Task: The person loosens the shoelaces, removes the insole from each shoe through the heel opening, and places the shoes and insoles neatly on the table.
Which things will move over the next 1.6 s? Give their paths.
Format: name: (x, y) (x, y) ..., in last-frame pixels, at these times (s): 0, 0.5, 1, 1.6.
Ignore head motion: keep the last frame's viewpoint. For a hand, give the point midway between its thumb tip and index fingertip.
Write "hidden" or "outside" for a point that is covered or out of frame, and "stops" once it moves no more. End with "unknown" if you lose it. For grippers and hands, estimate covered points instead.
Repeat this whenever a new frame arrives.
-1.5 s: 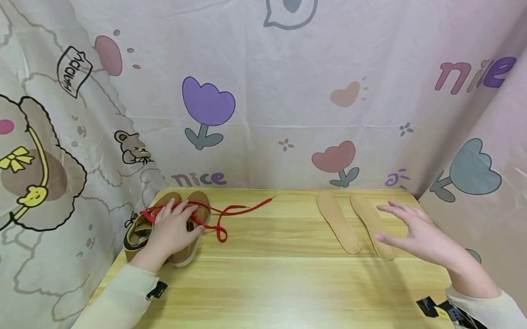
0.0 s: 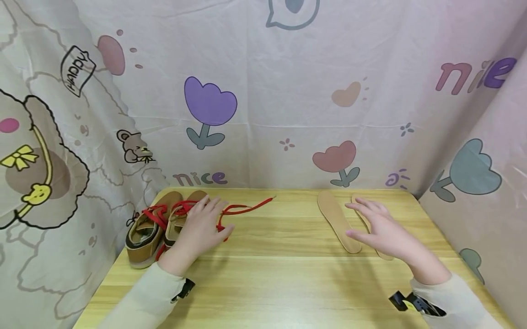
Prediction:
left hand: (225, 215) (244, 220) (260, 220) unknown
right hand: (342, 220) (328, 222) (318, 221) unknown

